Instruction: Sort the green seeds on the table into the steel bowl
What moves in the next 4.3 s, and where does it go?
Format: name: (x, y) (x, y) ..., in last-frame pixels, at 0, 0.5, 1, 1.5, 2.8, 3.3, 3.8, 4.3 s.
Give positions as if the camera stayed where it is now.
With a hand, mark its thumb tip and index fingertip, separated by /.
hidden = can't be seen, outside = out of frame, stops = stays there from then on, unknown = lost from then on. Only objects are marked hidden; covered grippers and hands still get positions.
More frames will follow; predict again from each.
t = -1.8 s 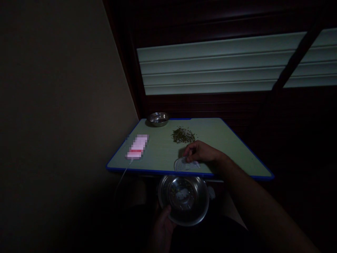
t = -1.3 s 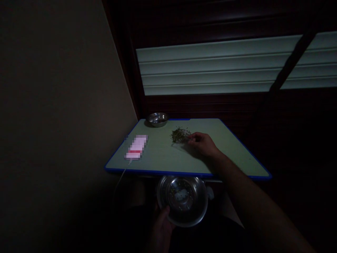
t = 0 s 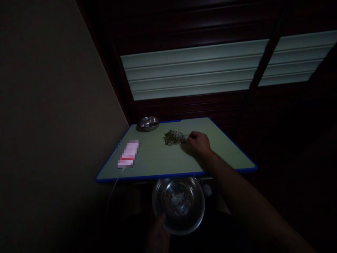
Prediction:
large steel bowl: (179, 205) (178, 205) (178, 205) (178, 202) (178, 196) stops
left hand: (161, 212)/(159, 197) (161, 211)/(158, 197) (161, 211)/(158, 197) (161, 209)/(158, 195) (162, 196)/(161, 184) (161, 196)/(162, 189) (161, 194)/(163, 188) (162, 194)/(165, 189)

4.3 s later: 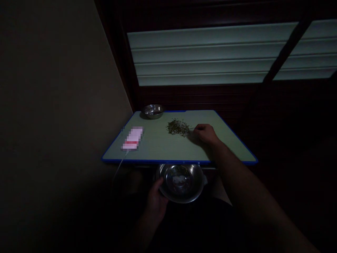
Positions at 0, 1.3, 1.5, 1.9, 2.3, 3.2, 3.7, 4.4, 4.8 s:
clear plastic scraper: (191, 134) (190, 134) (190, 134) (190, 134) (190, 133) (189, 134) (189, 133) (184, 135) (182, 138)
right hand: (195, 132)/(193, 133) (193, 132)/(193, 134) (193, 133)/(193, 135) (195, 133)/(194, 134) (194, 132)/(193, 134) (193, 133)/(193, 134) (193, 133)/(193, 135) (190, 134)/(190, 136) (186, 139)/(188, 140)

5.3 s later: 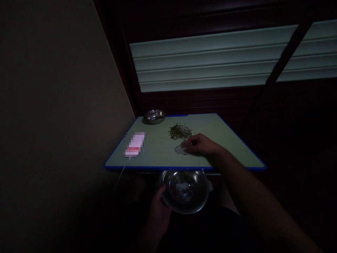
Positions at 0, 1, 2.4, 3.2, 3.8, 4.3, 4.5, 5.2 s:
clear plastic scraper: (182, 149) (180, 159) (190, 136) stops
right hand: (186, 151)/(184, 148) (183, 162)/(181, 158) (195, 135)/(192, 136) (193, 135)/(192, 137) stops

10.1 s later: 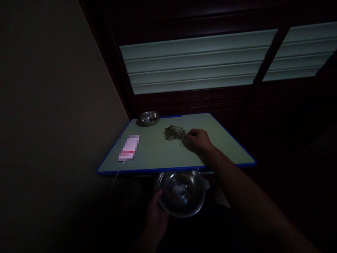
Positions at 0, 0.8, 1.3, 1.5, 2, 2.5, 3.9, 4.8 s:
right hand: (188, 136)/(186, 137) (189, 136)/(187, 137) (187, 136)/(186, 137) (188, 136)/(186, 137) (187, 136)/(186, 137) (187, 136)/(185, 138) (186, 138)/(185, 140) (184, 143)/(181, 139)

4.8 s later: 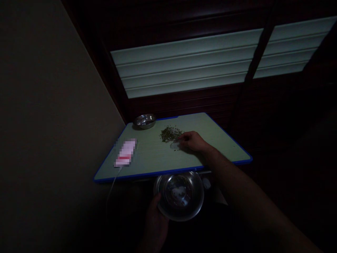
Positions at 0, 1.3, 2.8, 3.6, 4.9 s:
clear plastic scraper: (176, 145) (175, 165) (176, 138) (177, 136) (181, 137)
right hand: (181, 144)/(178, 141) (174, 166)/(173, 161) (181, 138)/(181, 139) (181, 136)/(180, 137) (184, 136)/(185, 138)

